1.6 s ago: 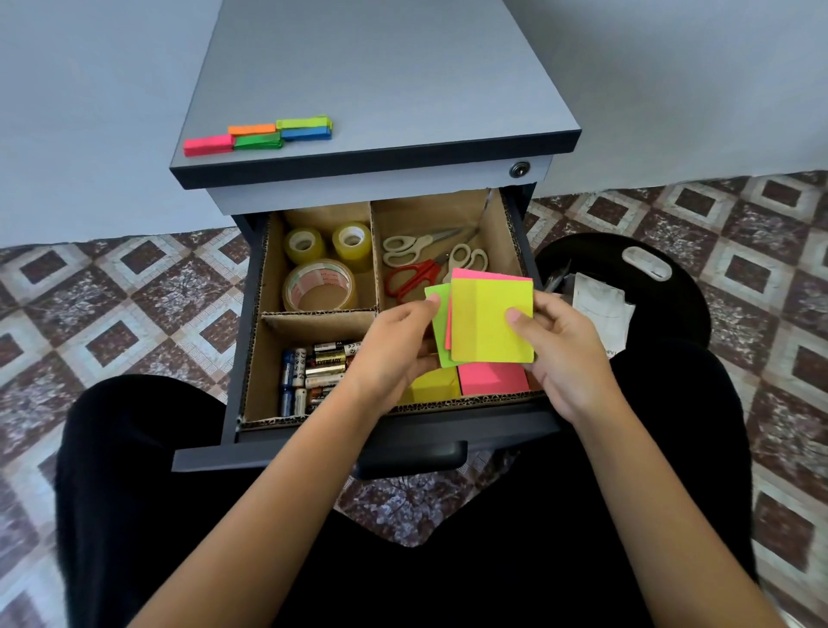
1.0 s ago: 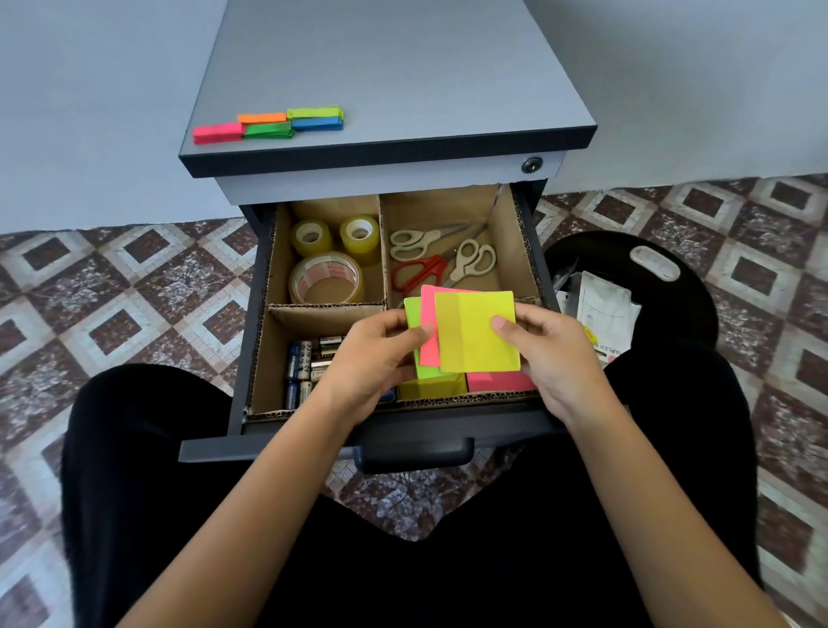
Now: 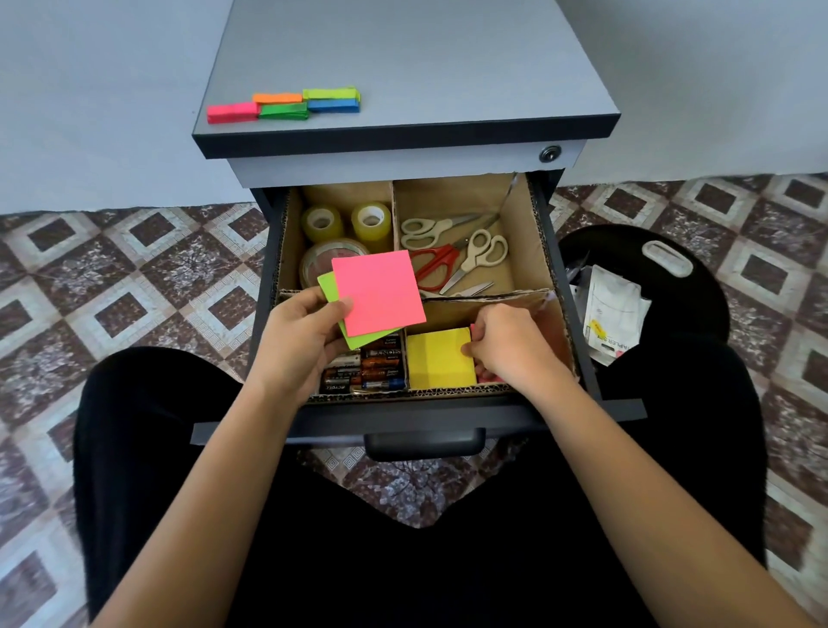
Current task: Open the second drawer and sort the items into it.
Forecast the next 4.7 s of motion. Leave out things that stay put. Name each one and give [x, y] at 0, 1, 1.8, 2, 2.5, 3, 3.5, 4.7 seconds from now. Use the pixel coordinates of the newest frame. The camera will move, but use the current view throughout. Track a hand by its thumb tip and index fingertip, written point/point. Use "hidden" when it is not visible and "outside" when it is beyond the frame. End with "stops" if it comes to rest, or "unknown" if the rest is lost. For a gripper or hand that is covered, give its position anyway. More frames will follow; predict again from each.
yellow square sticky note pad: [441, 357] [442, 382] [442, 382] [442, 382] [442, 382] hidden hidden hidden
pink square sticky note pad: [378, 293] [519, 306] [549, 284] [546, 285] [530, 298] [443, 354] [441, 358] [446, 360]
green square sticky note pad: [353, 317] [478, 336] [502, 353] stops
left hand: [349, 298]/[359, 288] [456, 332]/[474, 327] [474, 348]/[466, 329] [480, 355]/[484, 340] [470, 321]/[481, 314] [281, 286]/[269, 256] [287, 283]/[264, 252] [273, 251]/[261, 219]
right hand: [462, 347]/[475, 346] [546, 294]/[541, 291] [579, 277]/[578, 273] [577, 277]/[574, 274] [561, 293]/[557, 286] [471, 353]/[464, 342] [457, 348]/[470, 332] [410, 217]/[409, 223]

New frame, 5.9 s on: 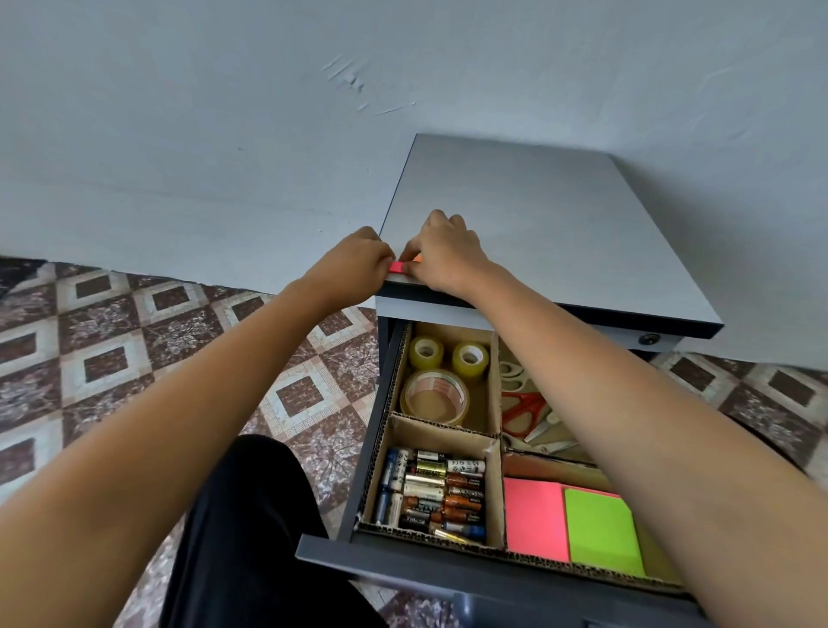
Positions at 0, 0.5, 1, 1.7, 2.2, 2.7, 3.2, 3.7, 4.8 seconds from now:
narrow pink sticky tab stack: [395, 267] [394, 267] [395, 267] [436, 298] [522, 431] [603, 509] [620, 525] [627, 530] [635, 537]
left hand: [384, 253]/[390, 260] [388, 258]/[392, 257] [386, 262]/[393, 256] [441, 297]/[435, 294] [517, 433]/[520, 438] [590, 506]/[603, 526] [618, 519]/[609, 532] [622, 524]/[615, 539] [614, 528]/[628, 536]
right hand: [402, 257]/[400, 253] [398, 261]/[399, 253] [398, 258]/[400, 250] [443, 292]/[441, 281] [583, 407]/[578, 379] [637, 460]/[647, 429] stops

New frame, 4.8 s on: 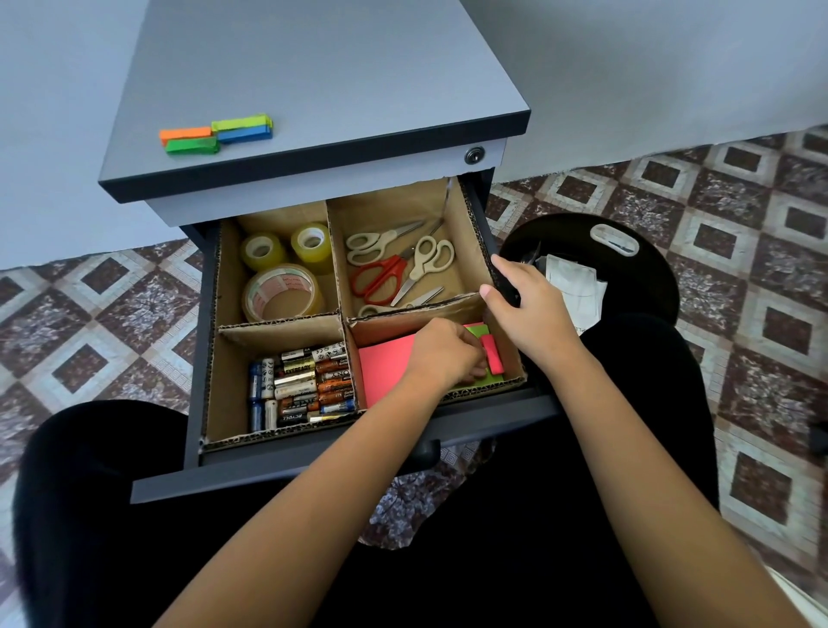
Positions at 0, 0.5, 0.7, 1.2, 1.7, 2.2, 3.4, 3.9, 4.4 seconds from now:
left hand: [478, 352]/[485, 355] [481, 354]/[482, 355] [477, 346]/[480, 351] [413, 288]/[413, 289] [193, 167]/[199, 159] [173, 150]/[180, 147] [165, 146]/[170, 132] [167, 148]/[176, 134] [160, 133]/[171, 133]
right hand: [485, 282]/[493, 250] [484, 282]/[492, 250] [484, 282]/[492, 250] [449, 252]/[451, 229] [257, 141]/[250, 119] [198, 133]/[202, 118] [191, 142]/[203, 132] [192, 142]/[199, 128] [188, 138]/[196, 124]

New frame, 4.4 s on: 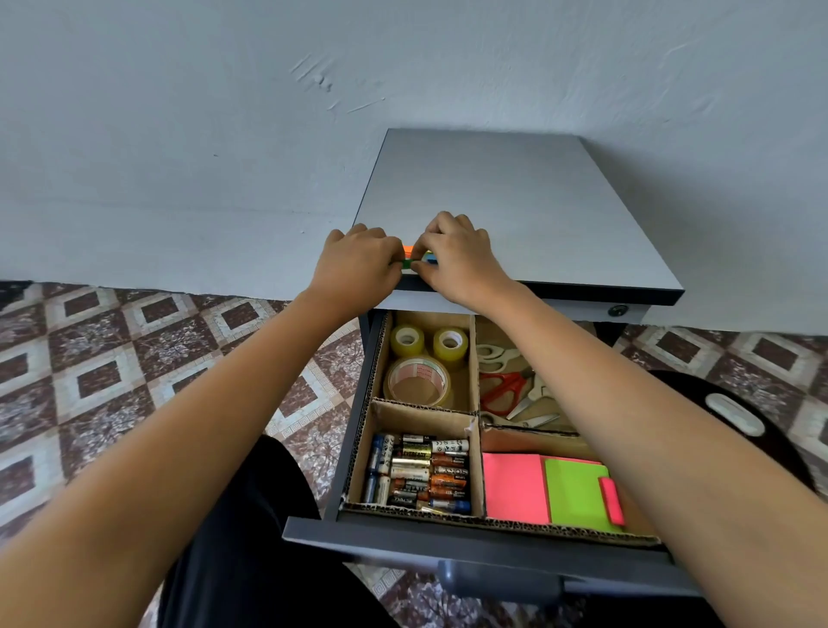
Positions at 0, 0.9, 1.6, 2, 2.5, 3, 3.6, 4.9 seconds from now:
narrow green sticky tab stack: [405, 264] [562, 440] [588, 479] [588, 482] [594, 491] [598, 496] stops
left hand: [397, 250]/[397, 248] [552, 442]/[559, 449] [575, 479]/[584, 490] [579, 480]/[569, 476] [582, 485]/[572, 496] [577, 482]/[588, 491] [581, 486]/[596, 499] [438, 316]/[439, 300]
right hand: [411, 256]/[414, 246] [593, 421]/[599, 394] [622, 425]/[626, 395] [622, 424]/[627, 394] [622, 423]/[626, 394] [621, 422]/[625, 393] [621, 423]/[626, 394] [502, 305]/[500, 281]

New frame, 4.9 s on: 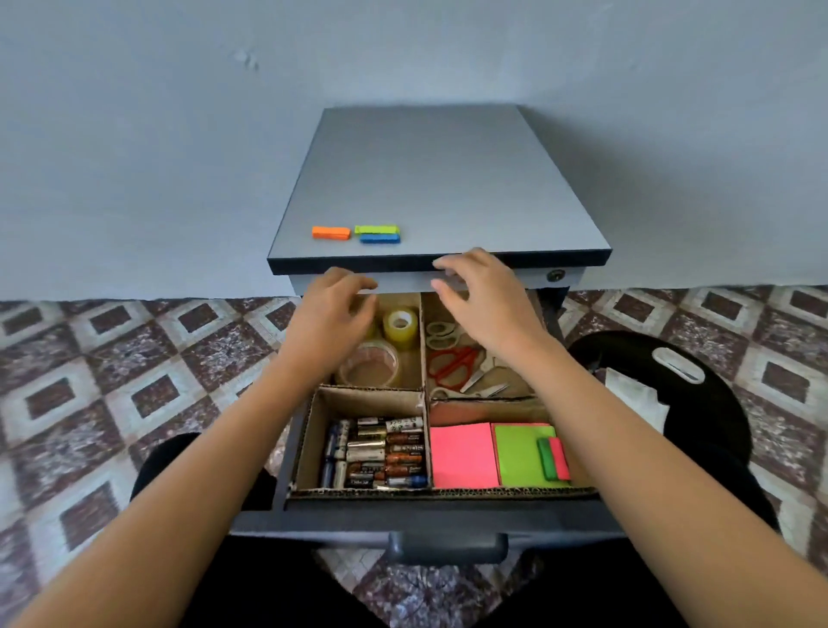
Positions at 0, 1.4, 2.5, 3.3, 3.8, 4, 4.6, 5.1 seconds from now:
narrow orange sticky tab stack: [331, 232] [332, 233] [335, 236] [478, 394] [521, 447] [527, 452] [531, 450] [536, 454]
left hand: [373, 295]/[374, 279] [321, 226]/[329, 229] [338, 221]/[337, 220] [476, 388]/[478, 394] [516, 442]/[520, 453] [518, 446]/[523, 457] [528, 447]/[525, 455] [520, 453]/[534, 461]
right hand: [433, 278]/[432, 255] [340, 229]/[340, 220] [342, 226]/[344, 213] [524, 375]/[526, 349] [557, 379]/[562, 352] stops

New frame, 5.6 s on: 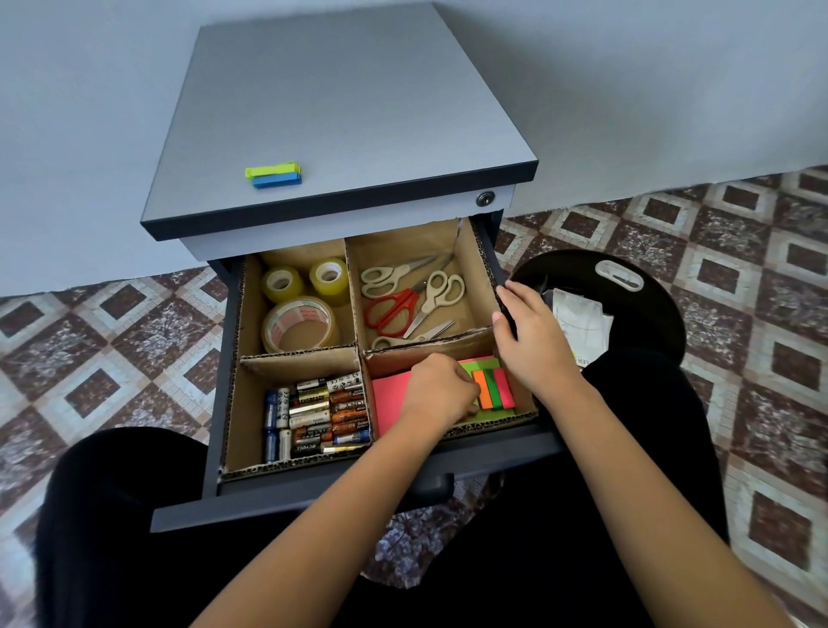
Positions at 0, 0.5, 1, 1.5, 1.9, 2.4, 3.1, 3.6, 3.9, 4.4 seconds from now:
narrow blue sticky tab stack: [277, 180] [277, 180] [277, 180] [277, 180] [281, 186] [279, 190] [286, 193] [298, 192] [357, 268] [461, 362]
left hand: [469, 387]/[479, 393] [437, 346]/[439, 338] [295, 246]/[294, 234] [248, 181]/[255, 170] [254, 183]/[257, 182] [264, 187]/[263, 174] [271, 180]/[277, 170] [279, 189]/[284, 189] [346, 271]/[351, 276] [456, 363]/[458, 370]
right hand: [497, 311]/[499, 284] [469, 306]/[468, 286] [341, 206]/[340, 185] [289, 164]/[308, 167] [286, 172]/[304, 174] [287, 182]/[300, 179] [287, 184]/[295, 178] [313, 174]/[313, 147] [416, 249]/[411, 222] [485, 318]/[497, 275]

